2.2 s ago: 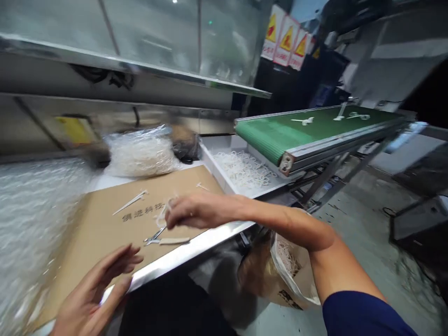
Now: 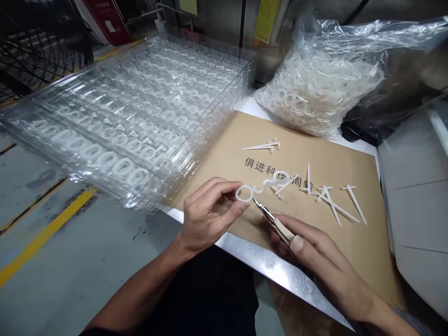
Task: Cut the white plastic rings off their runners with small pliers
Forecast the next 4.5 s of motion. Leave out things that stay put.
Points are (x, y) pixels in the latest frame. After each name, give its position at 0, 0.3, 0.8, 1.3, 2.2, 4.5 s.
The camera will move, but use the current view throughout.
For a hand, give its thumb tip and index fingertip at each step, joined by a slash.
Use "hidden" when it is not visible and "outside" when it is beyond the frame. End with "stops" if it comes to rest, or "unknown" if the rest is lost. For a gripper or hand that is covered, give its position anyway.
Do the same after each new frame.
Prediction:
white plastic ring: (244, 193) (246, 194) (249, 198) (250, 198) (250, 198) (12, 96)
white plastic ring: (281, 179) (282, 182) (286, 187) (287, 188) (291, 188) hidden
white plastic runner: (267, 185) (268, 187) (273, 191) (274, 191) (275, 191) (288, 187)
left hand: (247, 201)/(243, 190) (248, 203)/(246, 190) (250, 205)/(250, 191) (251, 205)/(251, 193) (252, 206)/(252, 193) (14, 107)/(47, 99)
right hand: (288, 235)/(264, 220) (290, 233)/(264, 223) (289, 232)/(275, 244) (289, 231)/(281, 248) (285, 229)/(270, 239) (291, 222)/(271, 216)

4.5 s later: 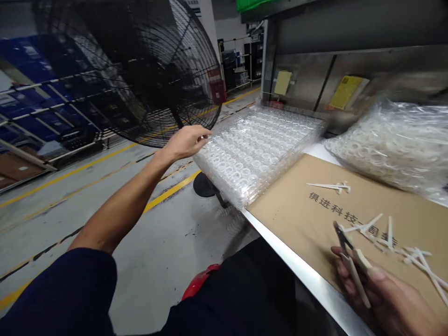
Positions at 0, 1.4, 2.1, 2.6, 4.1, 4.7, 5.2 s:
small cream-handled pliers: (349, 256) (315, 285) (326, 276) (348, 262) (360, 260) stops
white plastic ring: hidden (309, 226) (307, 209) (311, 205) (325, 223) (329, 226) (330, 227)
white plastic runner: (359, 227) (323, 221) (314, 204) (315, 200) (352, 227) (354, 230) (354, 232)
left hand: (206, 142)/(213, 139) (307, 221)/(316, 214) (307, 214)/(306, 209) (306, 209)/(306, 209) (326, 230)/(329, 218) (332, 234)/(334, 221) (331, 235)/(334, 222)
right hand: (361, 263)/(336, 253) (323, 306)/(315, 273) (337, 298)/(326, 267) (353, 279)/(347, 253) (372, 270)/(342, 260) (368, 268)/(345, 268) (367, 266)/(344, 268)

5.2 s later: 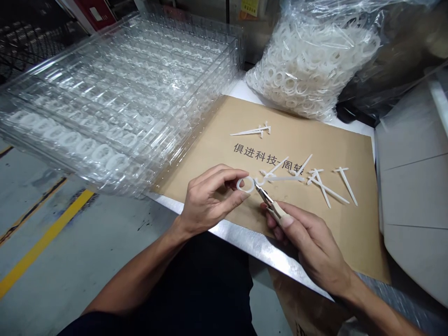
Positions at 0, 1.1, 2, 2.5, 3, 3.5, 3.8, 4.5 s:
small cream-handled pliers: (273, 206) (275, 202) (272, 197) (264, 193) stops
white plastic ring: (246, 185) (242, 183) (241, 184) (269, 221) stops
left hand: (248, 193)/(249, 178) (244, 194)/(243, 175) (246, 199)/(242, 176) (270, 232)/(270, 210) (273, 239)/(271, 215) (268, 238)/(267, 212) (271, 243)/(266, 214) (269, 242)/(262, 216)
right hand: (279, 212)/(263, 219) (281, 209)/(271, 222) (274, 216)/(275, 185) (270, 231)/(268, 212) (279, 218)/(275, 242) (279, 215)/(276, 237) (279, 215)/(273, 232) (276, 218)/(270, 229)

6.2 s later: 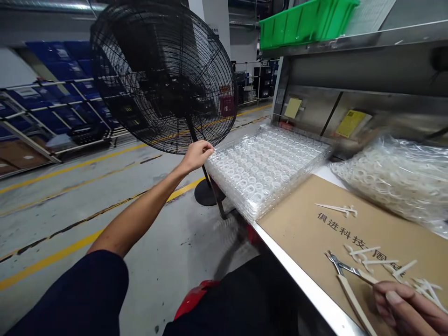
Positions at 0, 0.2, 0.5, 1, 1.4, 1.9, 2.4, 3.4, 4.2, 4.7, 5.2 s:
small cream-handled pliers: (346, 274) (346, 274) (346, 274) (335, 271) (354, 275) (354, 275) (371, 269) (374, 268) (374, 268) (374, 269) (431, 283)
white plastic ring: hidden hidden hidden hidden hidden hidden (325, 224) (305, 249) (332, 264) (325, 251) (319, 243)
white plastic ring with runner: hidden hidden hidden hidden hidden hidden (348, 236) (333, 266) (377, 291) (361, 263) (354, 249)
left hand: (214, 151)/(214, 153) (216, 156)/(216, 157) (218, 152)/(219, 152) (409, 280)/(426, 272) outside unknown

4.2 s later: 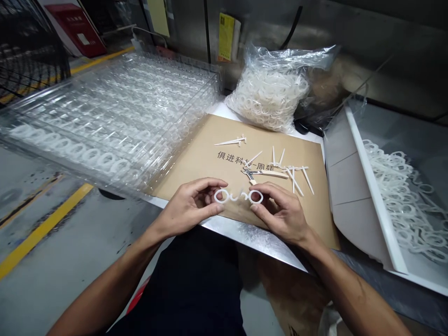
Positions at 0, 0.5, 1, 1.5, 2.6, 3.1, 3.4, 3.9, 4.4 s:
small cream-handled pliers: (257, 176) (256, 179) (277, 171) (250, 188) (239, 202) (241, 204) stops
white plastic ring: (221, 196) (218, 187) (212, 183) (208, 181) (214, 187) (215, 189) stops
white plastic ring with runner: (250, 197) (241, 182) (235, 173) (231, 169) (237, 174) (238, 175) (238, 175) (237, 175) (243, 175)
left hand: (225, 204)/(227, 188) (221, 193)/(219, 184) (217, 190)/(213, 179) (214, 187)/(210, 177) (221, 196)/(215, 180) (222, 195)/(216, 182) (222, 195)/(216, 182) (223, 196)/(217, 182) (225, 194)/(219, 184)
right hand: (254, 203)/(251, 195) (257, 201)/(265, 170) (292, 185)/(268, 170) (269, 201)/(241, 200) (249, 206)/(238, 214) (250, 205)/(236, 214) (248, 205)/(237, 217) (248, 205)/(241, 221) (248, 205)/(241, 223)

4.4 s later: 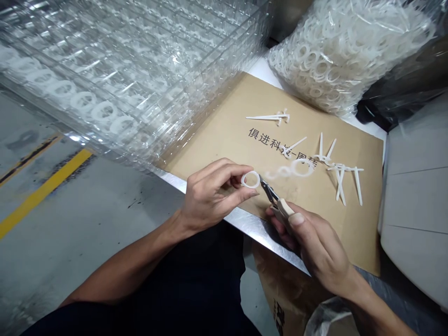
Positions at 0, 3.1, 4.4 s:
small cream-handled pliers: (280, 204) (277, 209) (266, 202)
right hand: (290, 211)/(271, 227) (283, 215)/(267, 232) (269, 224)/(276, 189)

